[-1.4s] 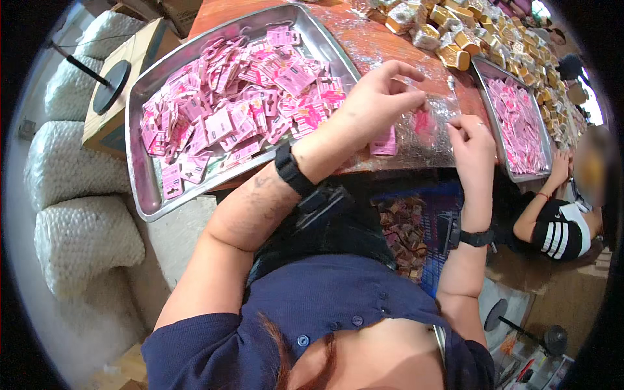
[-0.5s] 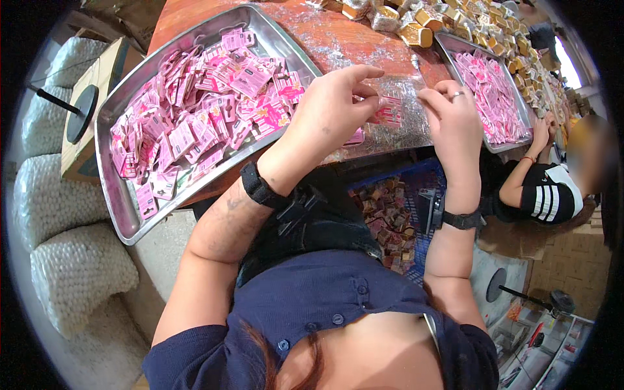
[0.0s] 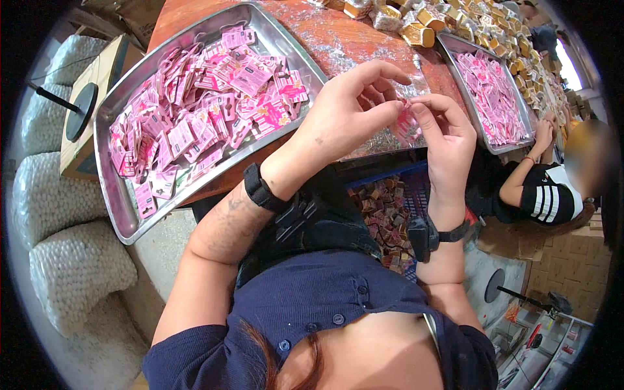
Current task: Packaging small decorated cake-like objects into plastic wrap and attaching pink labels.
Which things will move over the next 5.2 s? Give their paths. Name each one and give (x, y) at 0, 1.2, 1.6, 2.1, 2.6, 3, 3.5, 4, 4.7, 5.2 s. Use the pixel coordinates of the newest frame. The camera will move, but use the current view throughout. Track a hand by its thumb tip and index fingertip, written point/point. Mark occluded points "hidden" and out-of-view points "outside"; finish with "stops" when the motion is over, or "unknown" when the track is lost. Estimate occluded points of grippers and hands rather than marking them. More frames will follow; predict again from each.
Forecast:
pink label tag: (406, 122) (361, 166) (350, 146) (345, 152) (340, 181) (336, 189) hidden hidden (373, 169) (428, 221)
glittery gingerbread house ornament: (418, 34) (418, 34) (417, 29) (432, 30) (443, 86) (444, 94) (443, 99) (438, 106) (449, 118) (469, 204)
left hand: (400, 110)/(401, 81) (400, 133)/(402, 131) (373, 104)/(376, 99) (381, 105)/(380, 105) (394, 119)/(390, 112) (392, 126)/(390, 118) (384, 131)/(385, 117) (380, 135)/(384, 123) (404, 137)/(392, 111) (371, 115)/(366, 106)
right hand: (413, 107)/(414, 99) (405, 111)/(413, 116) (401, 36)/(415, 26) (452, 30)/(444, 21) (480, 73)/(435, 50) (485, 81)/(435, 54) (485, 77)/(442, 58) (475, 87)/(440, 73) (492, 101)/(463, 80) (478, 184)/(466, 168)

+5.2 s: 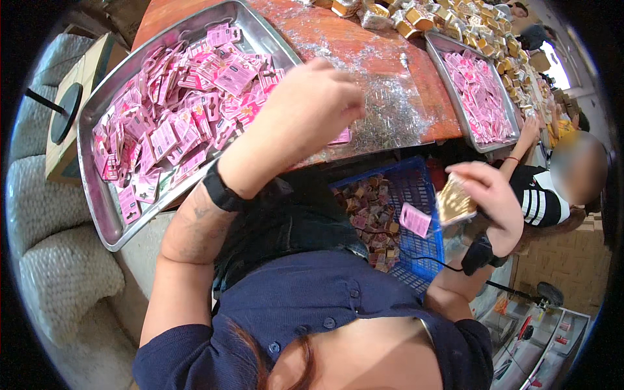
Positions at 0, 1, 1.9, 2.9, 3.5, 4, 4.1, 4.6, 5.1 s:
pink label tag: (341, 136) (356, 106) (366, 130) (373, 140) (365, 153) (322, 141) (310, 151) (272, 128) (282, 113)
glittery gingerbread house ornament: hidden hidden hidden hidden hidden hidden hidden (415, 14) (426, 24)
left hand: (356, 114)/(352, 106) (372, 80)/(362, 77) (382, 86)/(370, 80) (390, 107)/(391, 99) (382, 105)/(387, 105) (343, 86)/(353, 95) (333, 96)/(347, 103) (266, 75)/(274, 78) (282, 71)/(285, 76)
right hand: (464, 183)/(453, 166) (436, 87)/(432, 88) (426, 98)/(413, 100) (385, 133)/(405, 99) (394, 101)/(398, 108) (363, 92)/(357, 79) (358, 107)/(352, 95) (405, 7)/outside (444, 25)/(442, 21)

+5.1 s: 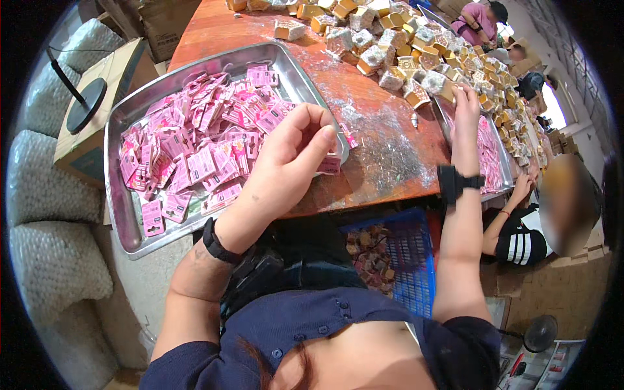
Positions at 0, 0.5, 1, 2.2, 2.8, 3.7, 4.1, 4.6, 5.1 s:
pink label tag: (329, 164) (386, 208) (392, 220) hidden hidden hidden hidden hidden (361, 209)
glittery gingerbread house ornament: (439, 86) (440, 172) (446, 186) (454, 202) (463, 214) (458, 210) (460, 213) (442, 192) (422, 191)
left hand: (334, 129)/(333, 133) (403, 174)/(399, 176) (412, 191)/(403, 192) (412, 208)/(402, 202) (418, 228)/(406, 225) (409, 214)/(403, 206) (407, 212)/(396, 216) (399, 174)/(391, 174) (382, 169)/(380, 172)
right hand: (454, 88)/(453, 83) (475, 172)/(448, 138) (479, 181)/(455, 147) (483, 226)/(485, 176) (485, 263)/(502, 193) (483, 241)/(497, 180) (486, 252)/(514, 198) (472, 225)/(475, 176) (436, 228)/(445, 192)

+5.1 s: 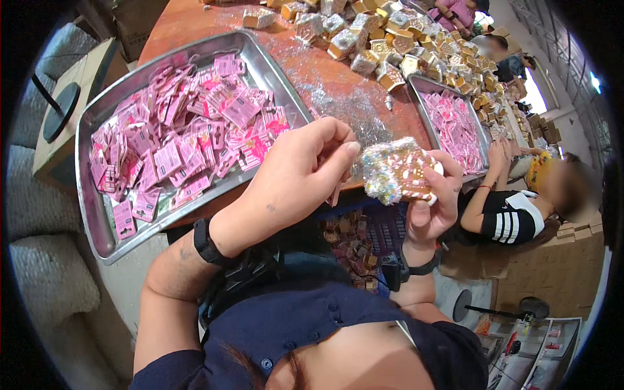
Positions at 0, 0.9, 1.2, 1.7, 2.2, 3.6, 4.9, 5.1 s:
glittery gingerbread house ornament: (400, 172) (413, 172) (423, 180) (436, 191) (425, 180) hidden hidden hidden
left hand: (354, 151)/(352, 154) (382, 166)/(378, 161) (391, 178)/(385, 172) (399, 183)/(390, 184) (379, 168)/(375, 166) (397, 183)/(393, 183) (330, 134)/(336, 106) (321, 129)/(332, 102)
right hand: (417, 211)/(424, 172) (441, 170)/(412, 139) (447, 180)/(422, 141) (461, 195)/(461, 156) (454, 206)/(463, 160) (426, 286)/(416, 282) (374, 134)/(374, 130) (369, 125)/(375, 121)

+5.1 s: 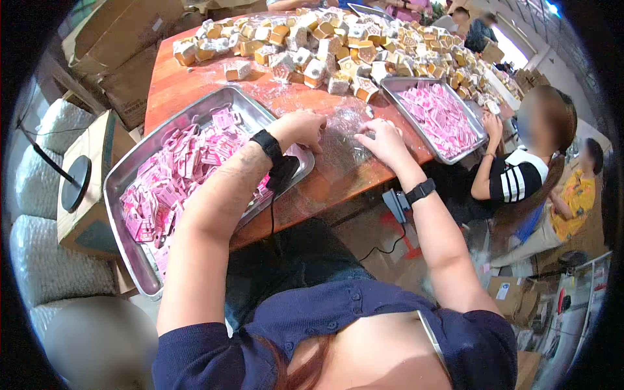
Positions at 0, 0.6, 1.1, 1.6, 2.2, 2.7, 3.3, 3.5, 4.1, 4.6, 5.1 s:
pink label tag: hidden hidden (366, 95) (377, 112) (395, 127) (377, 156) (307, 64) (276, 70) (314, 79) (350, 139) (356, 141)
glittery gingerbread house ornament: hidden hidden hidden hidden hidden hidden hidden (342, 86) (356, 48) (406, 81) (412, 84)
left hand: (318, 153)/(321, 128) (309, 134)/(311, 128) (376, 114)/(381, 48) (387, 130)/(396, 60) (388, 121)/(397, 93) (385, 121)/(385, 120) (296, 40)/(294, 44) (279, 42)/(278, 45) (324, 49)/(315, 56) (392, 108)/(380, 110) (393, 113)/(380, 115)
right hand: (358, 138)/(362, 133) (361, 129)/(363, 127) (406, 101)/(407, 97) (394, 121)/(398, 112) (418, 115)/(403, 109) (390, 127)/(371, 118) (332, 82)/(344, 69) (333, 97)/(345, 76) (353, 62)/(356, 35) (393, 118)/(416, 56) (394, 121)/(420, 61)

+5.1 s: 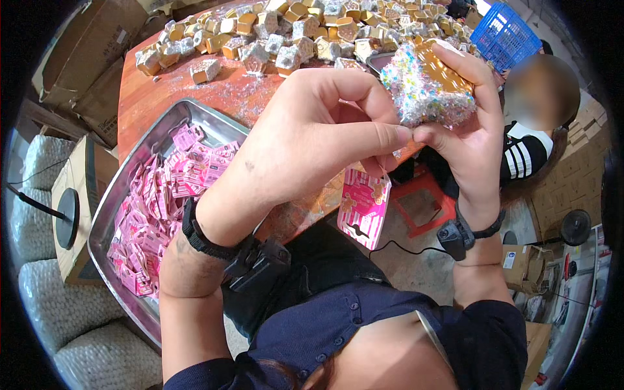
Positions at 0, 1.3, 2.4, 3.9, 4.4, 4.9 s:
pink label tag: (364, 207) hidden (306, 192) (290, 191) (305, 204) (351, 113)
glittery gingerbread house ornament: (429, 86) (421, 92) (419, 101) (423, 104) (426, 108) (427, 107)
left hand: (409, 137)/(390, 141) (375, 119)/(365, 116) (389, 140)/(370, 142) (395, 138)/(383, 144) (394, 147)/(383, 154) (390, 136)/(372, 131)
right hand: (406, 137)/(438, 51) (407, 124)/(425, 66) (404, 137)/(423, 71) (411, 147)/(431, 73) (409, 145)/(430, 77) (408, 134)/(434, 81)

